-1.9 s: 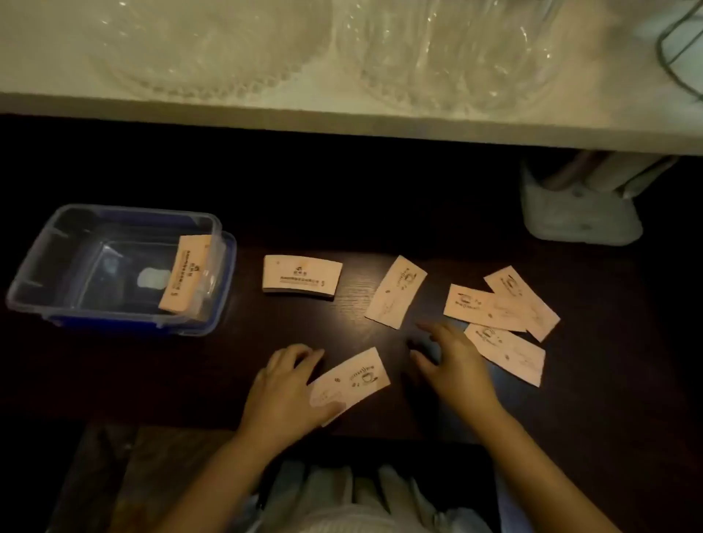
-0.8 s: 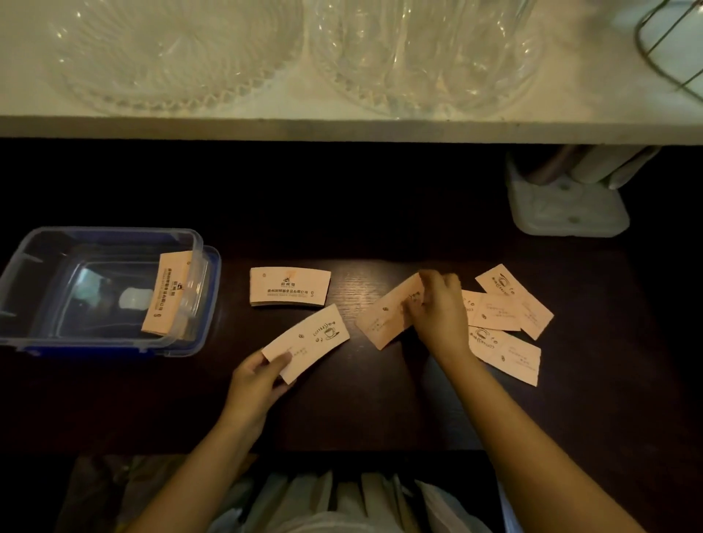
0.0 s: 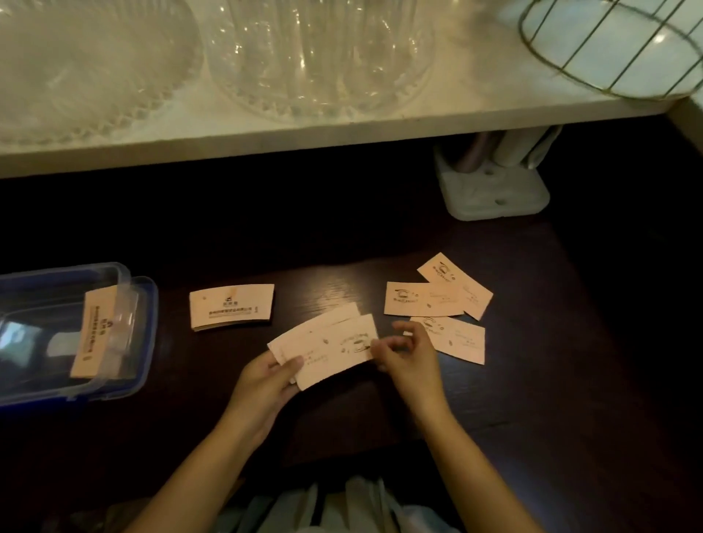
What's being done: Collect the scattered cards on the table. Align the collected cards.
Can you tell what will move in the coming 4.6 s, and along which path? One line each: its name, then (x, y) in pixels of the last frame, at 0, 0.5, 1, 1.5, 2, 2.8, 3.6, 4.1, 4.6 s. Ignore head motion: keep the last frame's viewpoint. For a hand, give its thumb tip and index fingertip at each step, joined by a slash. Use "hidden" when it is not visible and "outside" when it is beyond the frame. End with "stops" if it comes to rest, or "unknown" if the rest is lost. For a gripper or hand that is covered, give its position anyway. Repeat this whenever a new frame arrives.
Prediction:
tan printed card (growing into a bunch): (312, 333) (291, 339) (294, 329) (335, 323) (318, 330) (307, 329) (276, 331) (287, 329) (312, 342)
tan card with coffee cup print: (332, 352) (311, 355) (313, 344) hidden hidden hidden hidden hidden hidden
tan card with coffee cup print: (424, 299) (404, 296) (419, 321) (357, 345) (344, 349) hidden hidden hidden hidden
tan card with coffee cup print: (451, 339) (451, 339) (451, 339) (451, 339) (438, 352) (341, 353) (308, 348) (300, 348) hidden
tan card with coffee cup print: (456, 285) (456, 285) (456, 285) (456, 285) (456, 285) (456, 285) (435, 324) (371, 325) (325, 357)
left hand: (302, 359)/(306, 344) (278, 366)/(282, 349) (283, 355)/(286, 337) (322, 353)/(324, 333) (307, 359)/(308, 341) (297, 362)/(296, 341) (266, 362)/(261, 338) (278, 357)/(272, 334) (296, 366)/(290, 336)
right hand: (374, 343)/(387, 328) (410, 296)/(401, 267) (437, 292)/(436, 280) (403, 342)/(414, 327) (454, 353)/(461, 347) (409, 333)/(416, 327) (432, 306)/(437, 304) (392, 323)/(395, 318) (341, 357)/(381, 288)

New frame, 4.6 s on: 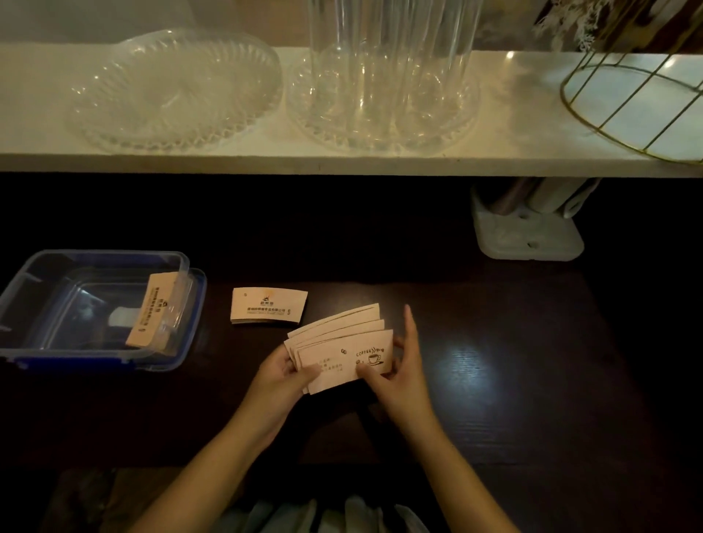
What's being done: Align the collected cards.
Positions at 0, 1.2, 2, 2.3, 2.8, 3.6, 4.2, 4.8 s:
tan printed card (growing into a bunch): (336, 345) (352, 359) (331, 389) (346, 358) (351, 362) (270, 298) (275, 321) (284, 330)
stack of tan logo cards: (268, 306) (268, 306) (268, 306) (268, 306) (268, 306) (270, 310) (275, 326) (285, 327)
left hand: (318, 365)/(317, 336) (324, 349)/(304, 339) (326, 361)/(344, 380) (303, 341)/(308, 335) (323, 376)/(313, 347) (234, 290)/(230, 288) (243, 311)/(245, 299) (244, 319)/(259, 309)
right hand: (360, 364)/(406, 305) (376, 379)/(373, 348) (367, 372)/(352, 349) (375, 360)/(371, 335) (382, 380)/(387, 334) (294, 294)/(309, 285) (289, 324)/(307, 304) (295, 346)/(308, 300)

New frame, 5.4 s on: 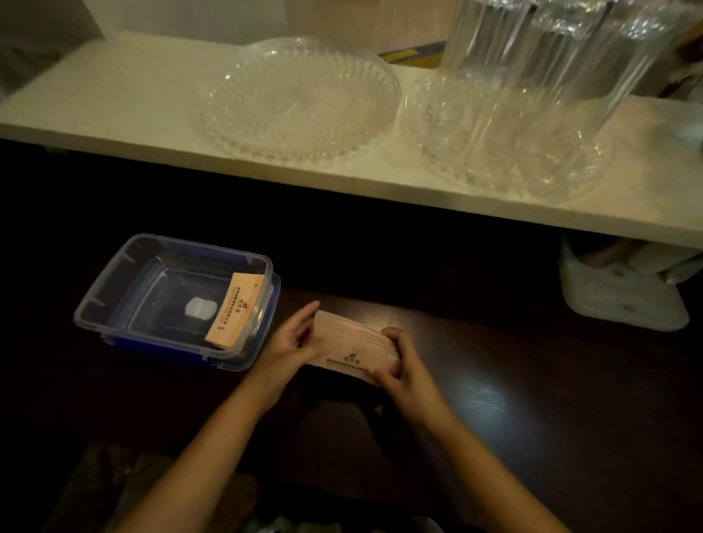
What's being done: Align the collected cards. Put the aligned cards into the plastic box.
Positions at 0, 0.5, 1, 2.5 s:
tan printed card (growing into a bunch): (354, 347) (313, 342) (213, 309) (214, 309)
stack of tan logo cards: (355, 342) (313, 343) (210, 309) (212, 308)
left hand: (330, 346)/(322, 301) (305, 346)/(309, 335) (207, 302)/(213, 297) (203, 301)/(212, 300)
right hand: (368, 367)/(373, 333) (316, 366)/(322, 351) (221, 318)/(231, 315) (226, 325)/(238, 289)

